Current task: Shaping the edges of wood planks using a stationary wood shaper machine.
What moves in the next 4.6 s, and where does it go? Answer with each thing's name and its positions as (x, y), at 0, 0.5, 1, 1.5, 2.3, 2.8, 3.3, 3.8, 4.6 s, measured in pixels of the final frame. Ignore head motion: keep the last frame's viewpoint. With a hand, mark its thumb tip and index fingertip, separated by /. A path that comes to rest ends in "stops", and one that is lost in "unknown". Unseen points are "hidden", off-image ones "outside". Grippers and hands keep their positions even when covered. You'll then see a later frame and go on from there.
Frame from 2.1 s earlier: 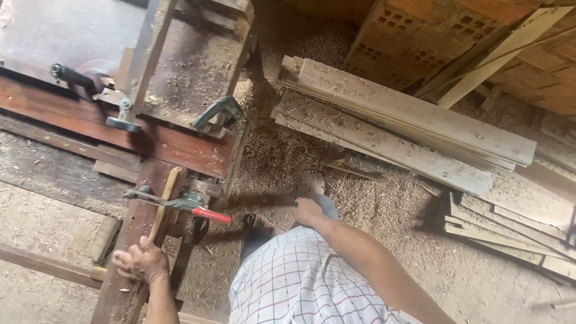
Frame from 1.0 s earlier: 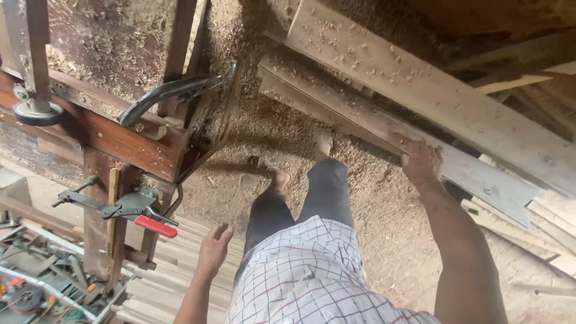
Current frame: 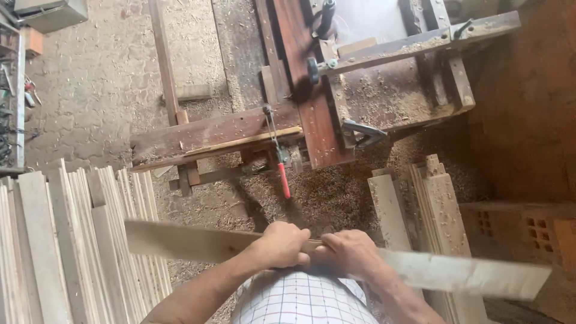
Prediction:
long pale wood plank with dark knots: (324, 257) (252, 154) (210, 155) (173, 117) (228, 76) (219, 87) (195, 105) (198, 95) (212, 25)
dark wooden sliding carriage: (216, 137) (216, 137) (216, 137) (216, 137) (216, 137) (216, 137) (216, 137) (218, 138) (220, 89)
red-handled metal toggle clamp: (278, 155) (278, 155) (290, 142) (284, 137) (288, 128) (288, 128) (291, 140) (287, 134) (278, 80)
left hand: (306, 259)/(300, 245) (207, 217)/(216, 216) (196, 171)/(198, 184) (180, 121)/(167, 133) (248, 121)/(234, 112) (268, 138)/(266, 117) (267, 139)/(268, 116) (266, 139)/(264, 118) (260, 86)/(259, 66)
right hand: (322, 246)/(325, 237) (268, 183)/(292, 169) (269, 160)/(282, 134) (280, 158)/(289, 145) (302, 94)/(303, 78) (302, 102)/(305, 93) (284, 170)/(295, 167) (291, 107)/(299, 88) (277, 56)/(289, 33)

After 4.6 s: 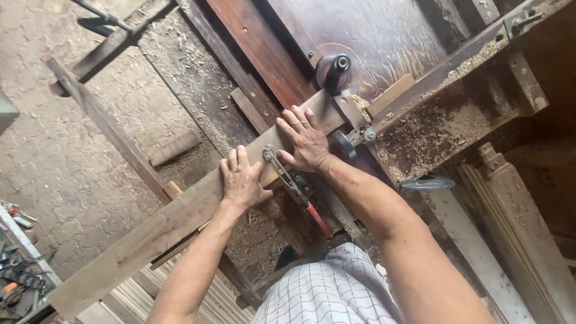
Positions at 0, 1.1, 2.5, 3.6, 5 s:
long pale wood plank with dark knots: (203, 202) (191, 191) (181, 191) (142, 194) (461, 297)
dark wooden sliding carriage: (225, 212) (218, 196) (211, 192) (229, 152) (279, 291)
red-handled metal toggle clamp: (295, 189) (289, 174) (283, 160) (281, 138) (368, 278)
left hand: (272, 193)/(259, 167) (266, 182)/(253, 158) (258, 168)/(247, 144) (209, 138)/(192, 138) outside
right hand: (279, 153)/(281, 117) (272, 138)/(273, 104) (265, 126)/(266, 91) (300, 179)/(294, 167) outside

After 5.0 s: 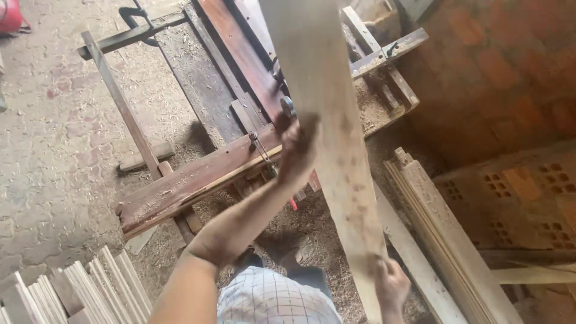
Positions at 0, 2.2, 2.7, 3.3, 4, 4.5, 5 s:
long pale wood plank with dark knots: (337, 153) (321, 176) (309, 160) (297, 152) (297, 152) (286, 133) (286, 124)
left hand: (318, 130)/(319, 136) (263, 86)/(248, 95) (257, 77)/(243, 84) (248, 64)/(232, 71) (244, 77)/(231, 82) (234, 57)/(221, 59) (233, 51)/(213, 56)

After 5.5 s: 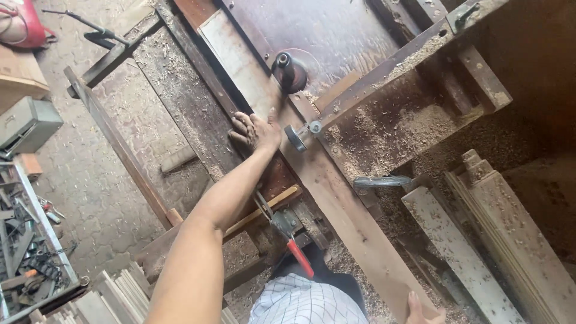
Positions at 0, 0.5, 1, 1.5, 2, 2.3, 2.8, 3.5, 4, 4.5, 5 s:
long pale wood plank with dark knots: (311, 167) (265, 125) (210, 60) (183, 22) (225, 90) (209, 103) (179, 74) (149, 38) (127, 35) (109, 28) outside
left hand: (274, 109)/(246, 115) (253, 90)/(231, 95) (225, 54)/(205, 61) (209, 28)/(185, 27) (268, 106)/(243, 111) (268, 111)/(250, 120) (256, 100)/(242, 108) (236, 71)/(228, 82) (229, 57)/(218, 67) (215, 47)/(198, 52) (243, 73)/(236, 78)
right hand: (414, 292)/(430, 299) (396, 282)/(396, 281) (374, 246)/(376, 253) (355, 222)/(362, 223) (335, 229)/(364, 214) (337, 248)/(333, 235) (317, 227)/(311, 213) (287, 189)/(281, 178) (274, 181)/(269, 166) (259, 169)/(251, 152) (249, 167)/(243, 140)

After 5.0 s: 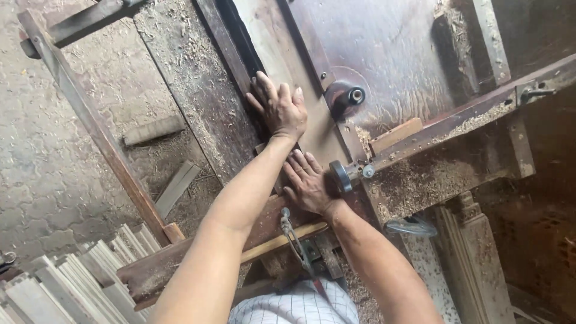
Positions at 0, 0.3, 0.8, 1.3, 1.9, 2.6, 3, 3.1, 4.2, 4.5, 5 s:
long pale wood plank with dark knots: (275, 45) (260, 25) outside outside outside outside (434, 184) (434, 184) hidden hidden hidden
long smooth pale wood plank: (432, 274) (432, 274) (432, 274) (432, 274) (432, 274) (432, 274) (432, 274) (432, 274) (468, 311) (464, 306) outside
dark wooden sliding carriage: (248, 236) (248, 236) (248, 236) (248, 236) (248, 236) (249, 242) (249, 248) (236, 260) (243, 210) stops
red-handled metal toggle clamp: (301, 254) (301, 254) (301, 254) (301, 254) (301, 254) (306, 249) (325, 282) (324, 284) (319, 229) stops
left hand: (301, 87)/(288, 89) (294, 77)/(283, 81) (282, 41)/(275, 49) (273, 17)/(266, 24) (275, 33)/(250, 17) (216, 53)/(210, 52) (289, 215)/(278, 217) (278, 250)/(271, 244) outside/(243, 323) (304, 322)/(288, 310) outside
right hand: (287, 189)/(286, 161) (283, 180)/(280, 149) (271, 152)/(270, 119) (263, 134)/(261, 97) (246, 107)/(242, 80) (315, 257)/(316, 236) outside/(358, 308) outside (448, 307)/(475, 298) (451, 310)/(462, 292) outside

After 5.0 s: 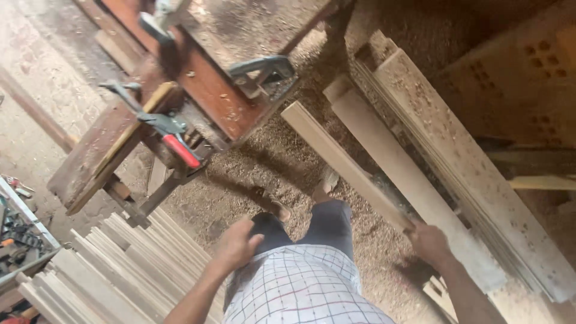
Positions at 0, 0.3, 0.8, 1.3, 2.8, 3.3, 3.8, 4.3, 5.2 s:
long smooth pale wood plank: (414, 229) (322, 259) (208, 258) (110, 257) (68, 215) (107, 206) (126, 183) (125, 186) (130, 194)
red-handled metal toggle clamp: (157, 121) (157, 121) (157, 121) (157, 121) (188, 135) (195, 165) (194, 171) (194, 171) (216, 160)
left hand: (261, 240)/(252, 228) outside/(260, 309) outside outside (44, 194)/(54, 204) (124, 163)/(128, 178) (144, 158)/(135, 173) (181, 172)/(166, 144) (181, 173)/(169, 147)
right hand: (405, 230)/(408, 224) (334, 280)/(336, 270) (185, 295)/(184, 289) (40, 291)/(49, 274) (182, 167)/(188, 149) (179, 203)/(199, 180) (172, 104)/(165, 93) (174, 105)/(170, 95) (214, 200)/(230, 193)

